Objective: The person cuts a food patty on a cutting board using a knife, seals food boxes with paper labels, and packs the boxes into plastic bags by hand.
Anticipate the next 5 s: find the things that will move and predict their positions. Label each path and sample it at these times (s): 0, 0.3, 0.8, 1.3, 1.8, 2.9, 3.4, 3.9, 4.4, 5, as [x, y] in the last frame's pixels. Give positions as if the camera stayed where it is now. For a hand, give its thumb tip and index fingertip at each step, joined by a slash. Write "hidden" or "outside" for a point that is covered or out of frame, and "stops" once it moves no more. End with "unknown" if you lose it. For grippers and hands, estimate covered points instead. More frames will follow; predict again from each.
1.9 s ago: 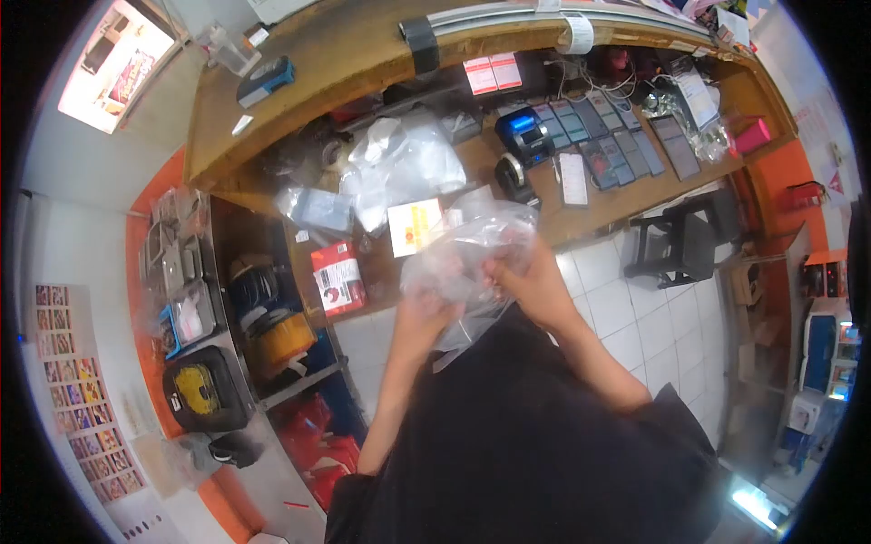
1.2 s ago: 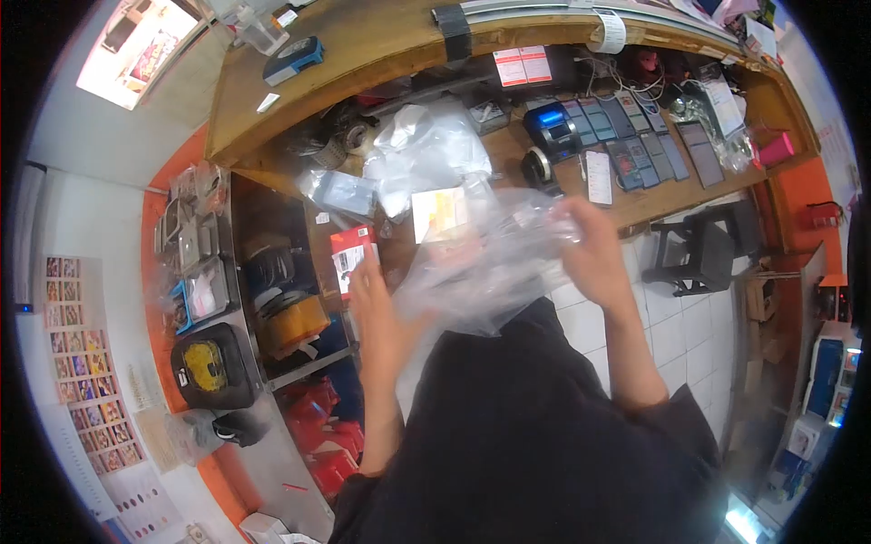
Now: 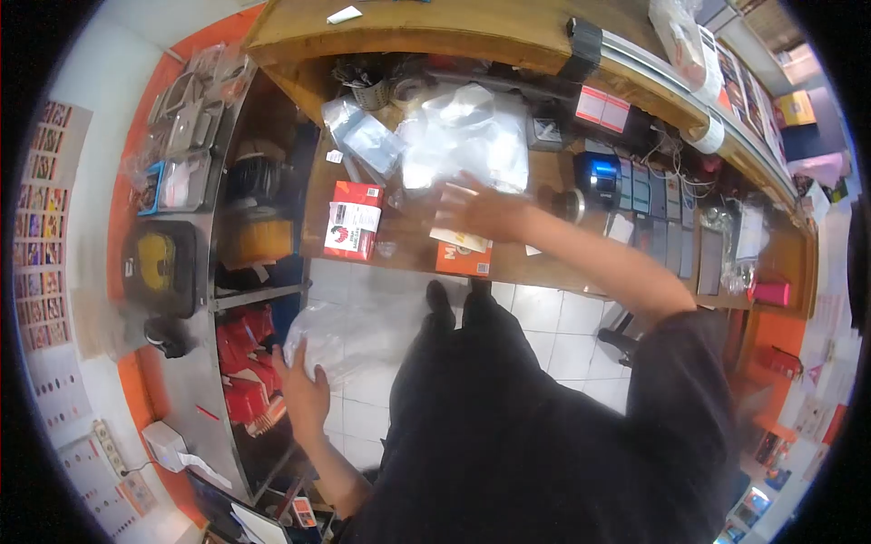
clear plastic bag: [340, 343] [329, 363] [363, 336] [562, 202] [451, 234] [371, 272] [453, 243] [509, 214] [484, 213] [474, 213]
white and yellow paper packet: [460, 218] [446, 153] [481, 139] stops
orange and blue food box: [464, 252] [464, 252] [465, 233] [475, 216] [453, 242] [378, 265] [427, 238] [514, 217] hidden hidden
orange and blue food box: hidden hidden hidden hidden hidden [457, 244] [497, 174] [450, 239] [466, 225] [464, 233]
left hand: [317, 372]/[305, 342] [309, 400]/[290, 372] [344, 349]/[308, 317] [472, 263]/[458, 195] [417, 258]/[409, 192] [327, 335]/[313, 246] [403, 274]/[381, 195] [441, 251]/[446, 190] [447, 237]/[445, 181] [438, 226]/[426, 173]
right hand: [475, 224]/[428, 215] [463, 177]/[427, 134] [484, 240]/[442, 214] [528, 259]/[532, 142] [457, 248]/[444, 219] [464, 231]/[440, 231] [534, 201]/[553, 122] [482, 266]/[498, 184] [471, 220]/[472, 186] [523, 234]/[534, 200]

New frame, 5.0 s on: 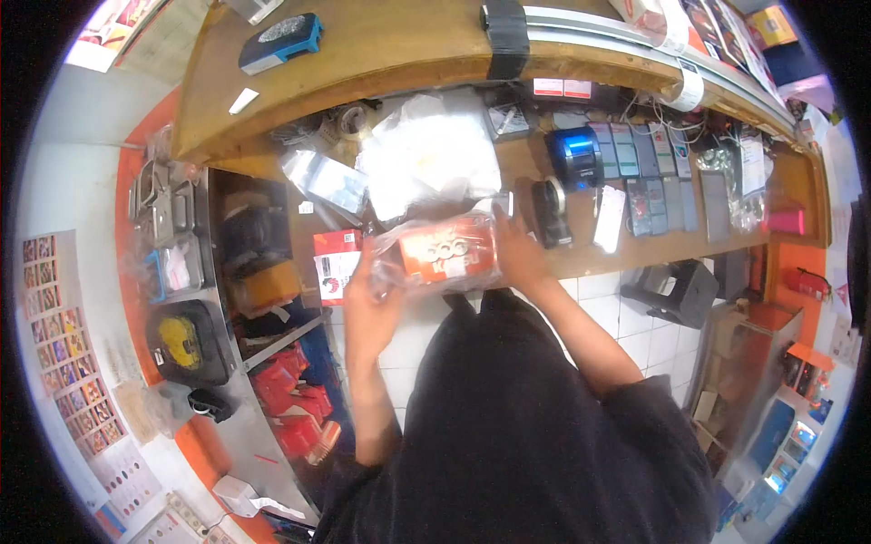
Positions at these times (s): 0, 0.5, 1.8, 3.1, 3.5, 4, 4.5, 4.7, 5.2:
clear plastic bag: [438, 254] [421, 265] [428, 270] [439, 280] [439, 280] [439, 280] [439, 280] [429, 272] [438, 261]
white and yellow paper packet: [435, 159] [430, 157] [448, 274] stops
orange and blue food box: [448, 252] [420, 266] [433, 274] stops
clear wrapped plastic cutlery: hidden hidden hidden hidden [490, 186] [545, 217] [482, 190] [421, 240] [419, 247]
left hand: [399, 290]/[374, 239] [383, 303]/[370, 267] [353, 308]/[330, 268] [414, 126]/[420, 116] [409, 118]/[402, 100] [387, 109]/[388, 94] [451, 247]/[462, 202] [395, 297]/[380, 250] [384, 288]/[380, 265]
right hand: [498, 253]/[501, 215] [451, 197]/[453, 179] [494, 298]/[497, 280] [479, 150]/[485, 120] [513, 193]/[512, 188] [559, 226]/[557, 222] [498, 206]/[493, 195] [447, 287]/[435, 281] [428, 265]/[438, 254]

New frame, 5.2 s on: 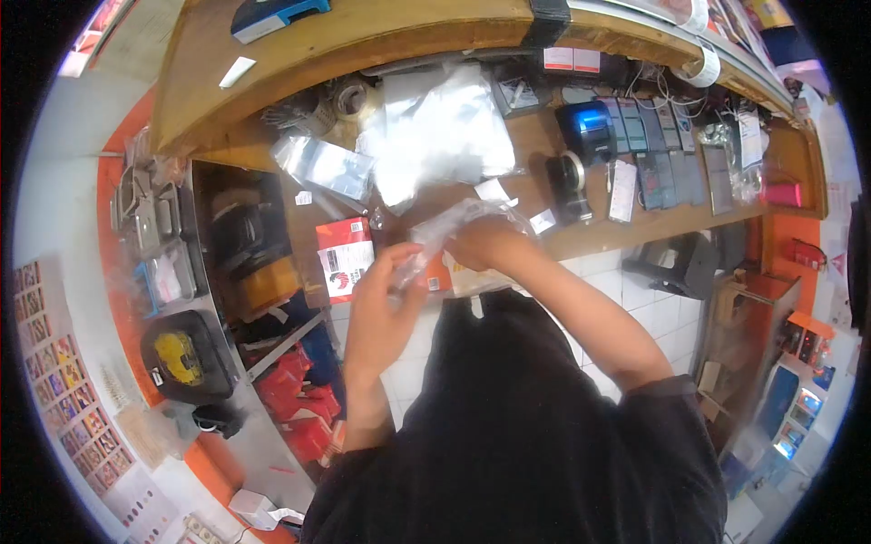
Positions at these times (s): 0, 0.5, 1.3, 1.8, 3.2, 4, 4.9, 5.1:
clear plastic bag: [460, 245] [461, 262] [452, 261] [456, 254] [465, 273] [454, 269] [463, 259] [465, 254]
left hand: [422, 280]/[416, 254] [402, 301]/[397, 265] [458, 299]/[462, 240] [469, 284]/[472, 261] [491, 268]/[485, 260] [464, 283]/[472, 267] [477, 272]/[474, 257] [476, 271]/[476, 254]
right hand: [455, 250]/[463, 237] [531, 320]/[543, 303] [468, 294]/[468, 259] [467, 272]/[472, 266] [516, 97]/[518, 96] [565, 85]/[566, 80] [497, 258]/[492, 251] [494, 267]/[489, 257]

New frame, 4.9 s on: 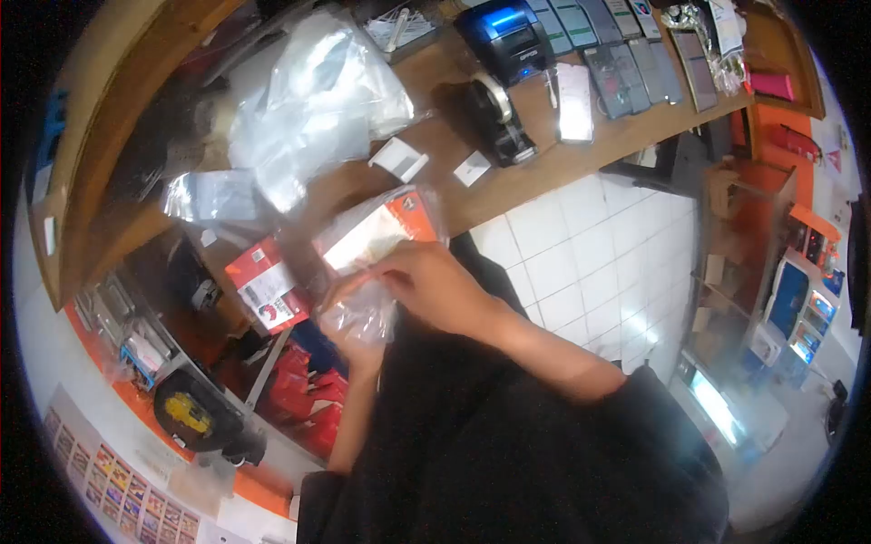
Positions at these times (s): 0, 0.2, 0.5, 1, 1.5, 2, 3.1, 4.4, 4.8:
clear plastic bag: [374, 258] [374, 253] [376, 247] [380, 242] [384, 236] [383, 242] [378, 237] [379, 248] [379, 248]
white and yellow paper packet: [365, 242] [365, 242] [365, 242] [365, 242] [365, 242] [365, 242] [381, 233] [375, 254] [375, 254]
left hand: [379, 291]/[368, 274] [376, 292]/[366, 274] [370, 302]/[363, 293] [375, 316]/[367, 305] [385, 311]/[375, 287] [389, 297]/[373, 281] [378, 281]/[350, 257] [541, 196]/[532, 185] [533, 191]/[533, 172]
right hand: [390, 276]/[382, 267] [393, 286]/[381, 275] [395, 289]/[378, 277] [388, 297]/[373, 286] [387, 294]/[378, 279] [419, 306]/[412, 296] [420, 317]/[414, 314] [537, 155]/[539, 147] [555, 216]/[555, 217]

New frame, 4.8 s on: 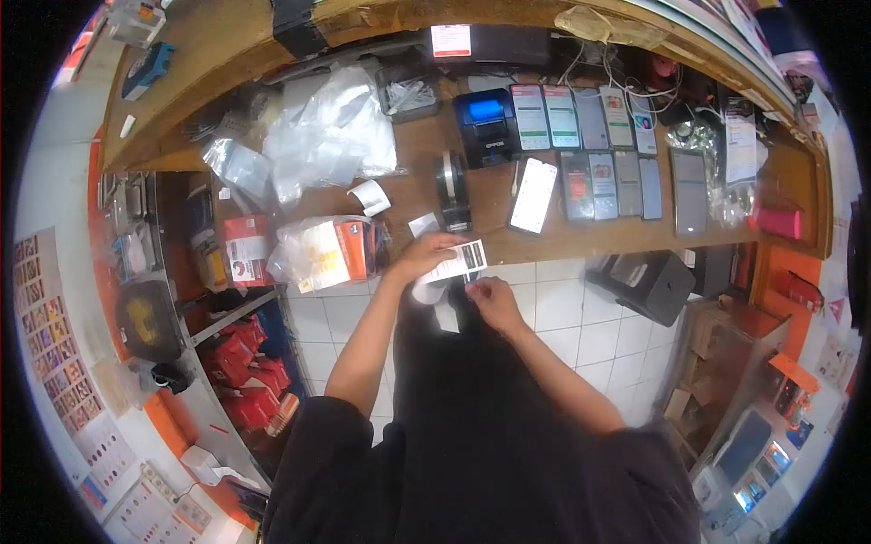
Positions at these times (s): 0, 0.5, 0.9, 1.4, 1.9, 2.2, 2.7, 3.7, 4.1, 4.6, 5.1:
clear plastic bag: [327, 253] [327, 253] [319, 248] [307, 250] [291, 254] [312, 248] [316, 203] outside stops
orange and blue food box: [342, 252] [342, 252] [320, 241] [279, 245] [268, 252] [291, 247] [300, 197] outside stops
printed paper receipt: [453, 264] [445, 280] [317, 276] [312, 276] [294, 271] [314, 278] [269, 288] outside stops
clear plastic bag: hidden hidden hidden hidden hidden hidden hidden hidden [302, 143] [232, 209] [217, 319]
left hand: [457, 257]/[466, 243] [437, 262]/[435, 263] [290, 280]/[288, 277] [250, 225]/[247, 208] [204, 224]/[215, 222] [176, 228]/[179, 225] [149, 186]/[155, 184] [304, 120]/[308, 118] [260, 128]/[262, 130] [191, 174]/[212, 164] [170, 281]/[177, 265]
right hand: [468, 283]/[472, 285] [459, 289]/[468, 290] [336, 279]/[345, 264] [332, 192]/[335, 188] [268, 257]/[262, 227] [298, 276]/[296, 248] [222, 207]/[260, 173] [149, 72]/[174, 41] [325, 181]/[329, 174] [258, 209]/[258, 191] [254, 310]/[227, 264]

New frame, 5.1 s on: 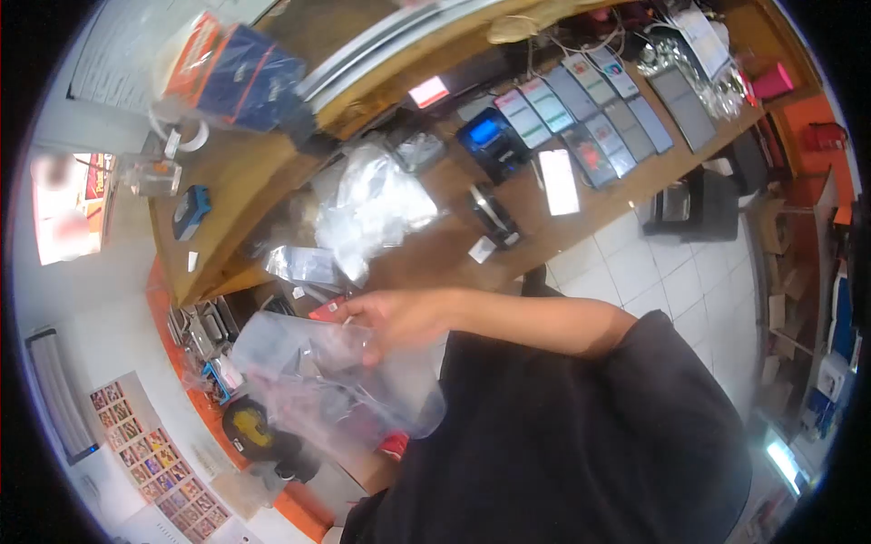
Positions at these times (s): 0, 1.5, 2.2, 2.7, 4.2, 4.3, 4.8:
clear plastic bag: [338, 381] [587, 271] [569, 259] [552, 255] [573, 264] [581, 241] [595, 215]
left hand: [283, 368]/[284, 355] [578, 305]/[558, 282] [562, 304]/[542, 277] [554, 298]/[536, 290] [514, 294]/[502, 287] [501, 293]/[497, 287] [527, 260]/[512, 236]
right hand: [371, 353]/[335, 330] [563, 294]/[551, 296] [558, 286]/[544, 275] [555, 306]/[548, 289] [610, 259]/[628, 249] [625, 247]/[639, 240] [640, 214]/[640, 202]

